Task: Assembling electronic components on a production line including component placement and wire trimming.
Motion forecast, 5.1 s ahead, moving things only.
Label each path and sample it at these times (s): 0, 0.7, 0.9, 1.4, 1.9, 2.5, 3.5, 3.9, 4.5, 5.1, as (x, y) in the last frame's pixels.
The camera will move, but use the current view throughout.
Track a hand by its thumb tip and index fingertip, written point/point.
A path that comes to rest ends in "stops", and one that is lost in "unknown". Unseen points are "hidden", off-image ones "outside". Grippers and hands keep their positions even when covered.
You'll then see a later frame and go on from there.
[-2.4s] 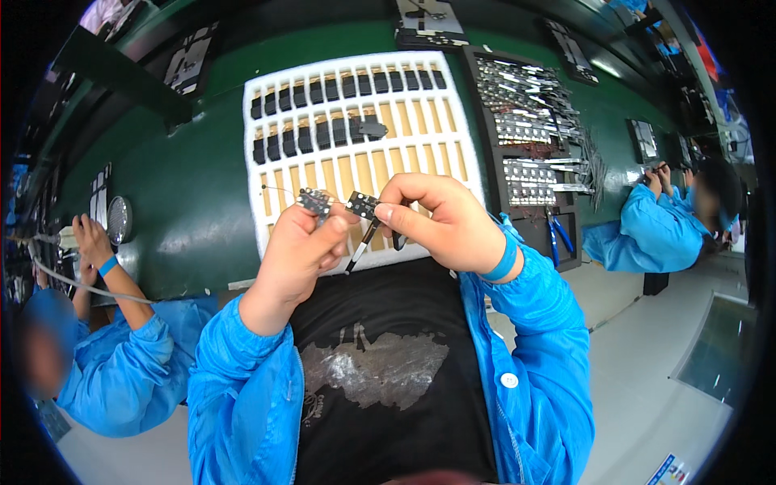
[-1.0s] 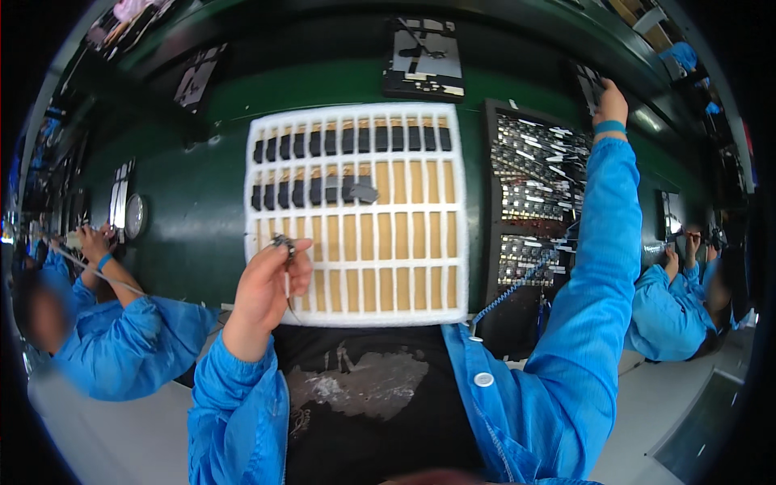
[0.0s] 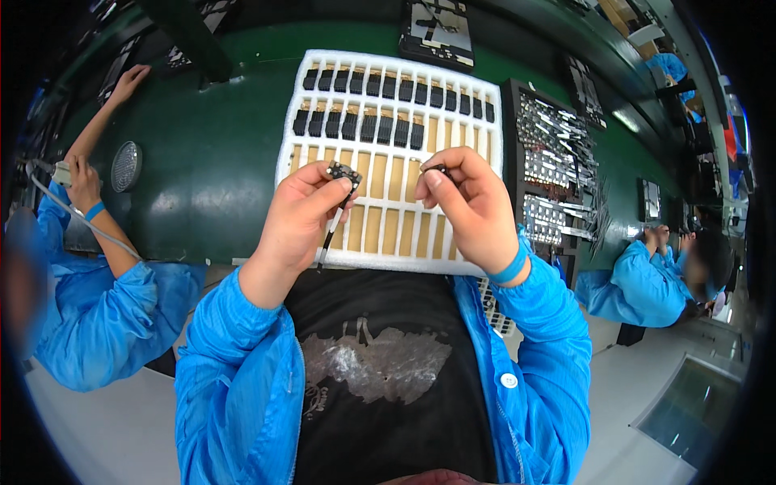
small circuit board with ribbon cable: (344, 175) (398, 226) (400, 230) (399, 237) (399, 234) (398, 233) (400, 244) (406, 191) (370, 56) hidden
black speaker module: (436, 171) (446, 238) (451, 248) (445, 253) (446, 249) (442, 247) (439, 253) (415, 217) hidden hidden
left hand: (344, 181)/(349, 177) (398, 229)/(393, 222) (398, 235)/(391, 226) (398, 242)/(388, 236) (398, 236)/(392, 230) (399, 237)/(393, 236) (394, 250)/(385, 248) (383, 188)/(377, 178) (346, 54)/(339, 55) (396, 46)/(392, 38)
right hand: (433, 176)/(426, 169) (427, 234)/(435, 224) (425, 242)/(437, 232) (419, 244)/(429, 238) (420, 240)/(428, 237) (418, 239)/(425, 237) (414, 256)/(415, 252) (446, 262)/(470, 209) (551, 285)/(573, 275) (546, 279)/(561, 271)

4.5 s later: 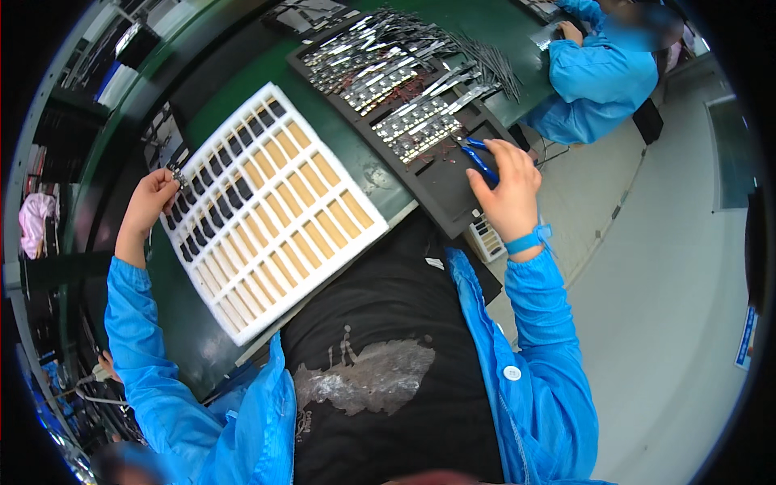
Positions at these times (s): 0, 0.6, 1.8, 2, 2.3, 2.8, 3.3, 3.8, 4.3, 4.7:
blue-handled wire cutters: (477, 155) (473, 158) (500, 161) stops
left hand: (176, 181)/(173, 187) (182, 153)/(175, 154) (420, 136)/(407, 122) (413, 120)/(409, 103) (402, 126)/(398, 107) (401, 113)/(395, 108) (407, 127)/(396, 112) (409, 132)/(402, 111) (411, 136)/(401, 115) (408, 127)/(403, 102)
right hand: (477, 172)/(490, 144) (480, 167)/(485, 147) (492, 159)/(497, 146) stops

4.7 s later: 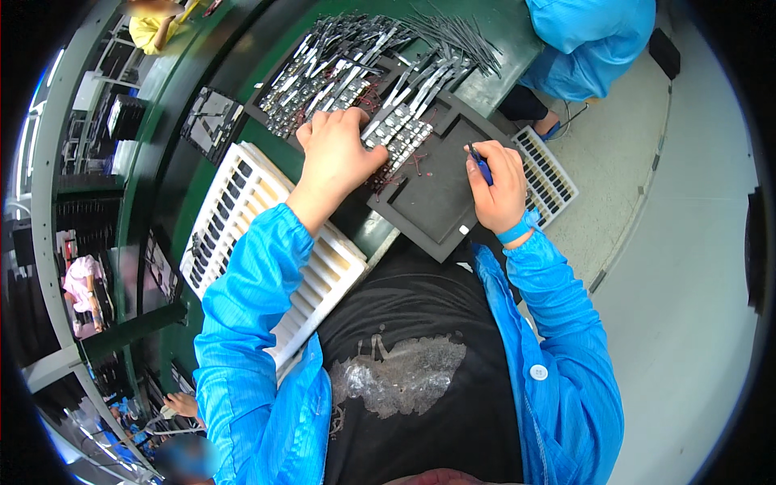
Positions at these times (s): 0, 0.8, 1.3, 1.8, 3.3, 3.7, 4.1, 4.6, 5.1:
blue-handled wire cutters: (481, 167) (490, 124) (489, 127) (507, 151) (406, 151) (386, 102) (388, 77) (491, 143) (479, 194)
circuit board strip with ribbon cables: (387, 131) (323, 109) (355, 129) (340, 133) (312, 86) (217, 101) (272, 163) (327, 220) (418, 160)
circuit board strip with ribbon cables: hidden hidden hidden (345, 164) (367, 168) (393, 120) stops
left hand: (374, 147)/(363, 120) (314, 119)/(303, 119) (336, 146)/(327, 138) (330, 143)/(322, 135) (283, 84)/(288, 80) (195, 120)/(201, 107) (247, 176)/(246, 162) (327, 210)/(321, 188) (333, 192)/(364, 156)
right hand: (473, 164)/(475, 151) (474, 125)/(472, 114) (477, 127)/(474, 117) (491, 146)/(488, 136) (417, 146)/(401, 139) (392, 109)/(384, 97) (402, 86)/(380, 75) (450, 174)/(458, 156) (434, 209)/(449, 198)

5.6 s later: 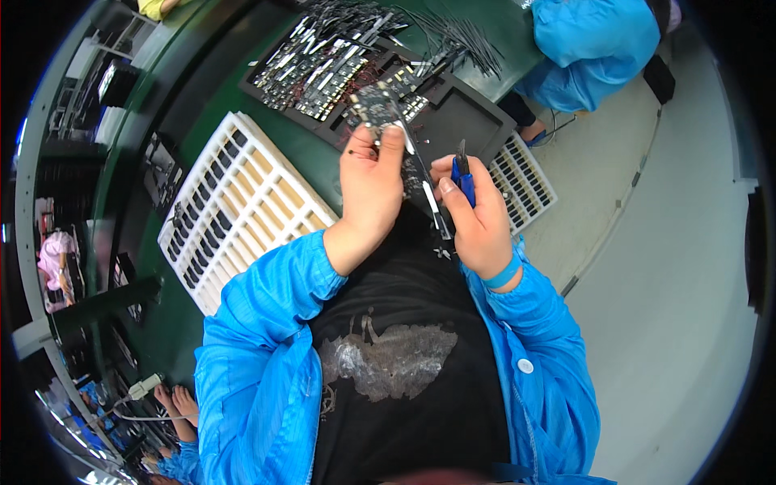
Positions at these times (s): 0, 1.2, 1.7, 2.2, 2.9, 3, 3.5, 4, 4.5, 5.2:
blue-handled wire cutters: (463, 179) (444, 196) (444, 196) (442, 202) (430, 209) (431, 210) (438, 198) (435, 196) (433, 207) (447, 197)
circuit board strip with ribbon cables: (390, 136) (391, 129) (391, 128) (405, 121) (417, 129) (418, 129) (411, 114) (406, 112) (411, 121) (416, 115)
left hand: (398, 124)/(406, 122) (389, 120)/(396, 115) (393, 122)/(396, 111) (388, 92)/(406, 127) (406, 95)/(416, 140) (406, 96)/(416, 138) (402, 113)/(422, 121) (403, 115)/(417, 122) (398, 108)/(411, 153) (404, 116)/(413, 157)
right hand: (439, 184)/(438, 173) (448, 215)/(458, 165) (450, 213)/(456, 166) (446, 215)/(441, 185) (428, 229)/(410, 217) (428, 228)/(412, 212) (440, 210)/(437, 169) (438, 212)/(437, 171) (433, 219)/(425, 196) (444, 215)/(435, 185)

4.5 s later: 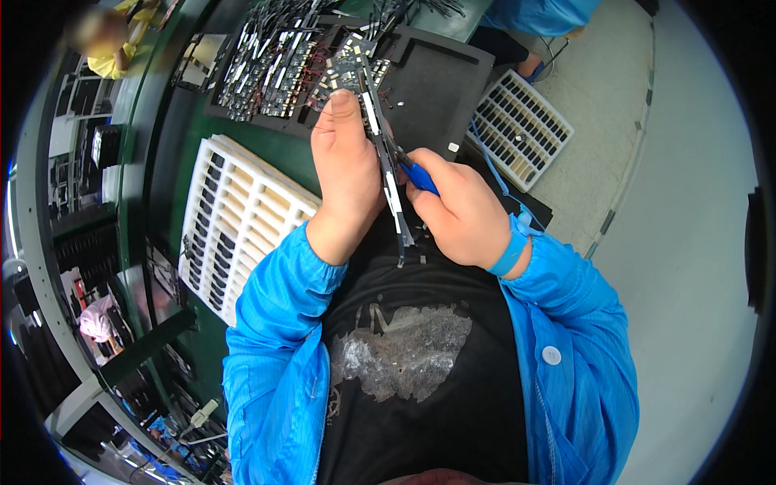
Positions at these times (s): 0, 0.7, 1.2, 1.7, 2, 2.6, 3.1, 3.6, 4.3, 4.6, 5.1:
blue-handled wire cutters: (418, 176) (429, 162) (422, 161) (418, 171) (415, 172) (426, 161) (429, 159) (485, 130) (475, 145) (449, 151) (447, 148)
circuit board strip with ribbon cables: (359, 92) (360, 84) (357, 86) (373, 97) (377, 93) (374, 96) (382, 94) (464, 60) (444, 84) (411, 91) (415, 96)
bunch of small circuit boards with ribbon cables: hidden hidden hidden hidden hidden hidden hidden (407, 131) (438, 92) stops
left hand: (337, 84)/(372, 125) (345, 90)/(375, 129) (351, 106)/(379, 117) (357, 99)/(387, 126) (365, 103)/(390, 132) (363, 111)/(395, 136) (370, 109)/(398, 135) (413, 93)/(410, 121) (353, 40)/(384, 48) (405, 67)/(410, 99) (407, 70)/(409, 96)
right hand: (421, 190)/(407, 166) (431, 183)/(413, 151) (426, 175)/(413, 139) (418, 187)/(406, 188) (417, 188)/(395, 186) (425, 180)/(417, 157) (429, 173)/(416, 167) (481, 144)/(459, 129) (472, 158)/(468, 145) (454, 165)/(454, 146) (450, 161)/(449, 139)

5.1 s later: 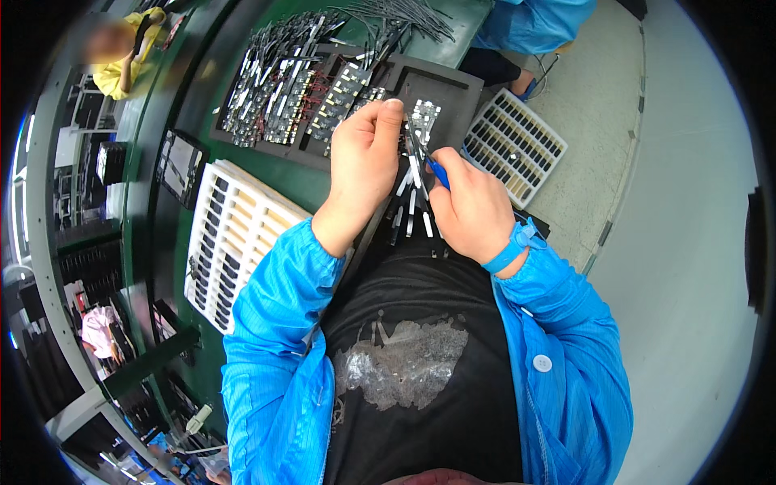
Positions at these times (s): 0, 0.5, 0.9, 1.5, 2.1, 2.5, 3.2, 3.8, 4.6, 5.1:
small circuit board with ribbon cable: (193, 263) (193, 263) (193, 263) (193, 263) (193, 263) (193, 263) (193, 263) (198, 269) (139, 239) (163, 252)
blue-handled wire cutters: (438, 172) (437, 176) (434, 178) (440, 169) (436, 175) (500, 118) outside (494, 17) (530, 77) (511, 89)
circuit board strip with ribbon cables: (406, 125) (412, 130) (411, 129) (414, 136) (411, 133) (420, 133) stops
left hand: (398, 101)/(401, 125) (405, 98)/(420, 122) (406, 98)/(422, 122) (409, 109)/(413, 137) (407, 100)/(419, 137) (430, 109)/(414, 117) (281, 208)/(264, 186) (203, 272)/(196, 272) (142, 237)/(139, 234) (161, 257)/(158, 253)
right hand: (441, 185)/(439, 164) (438, 192)/(420, 187) (436, 197)/(415, 190) (445, 184)/(438, 163) (439, 195)/(417, 188) (497, 128)/(473, 118) outside (496, 26)/(489, 4) (534, 89)/(524, 65) (513, 99)/(504, 75)

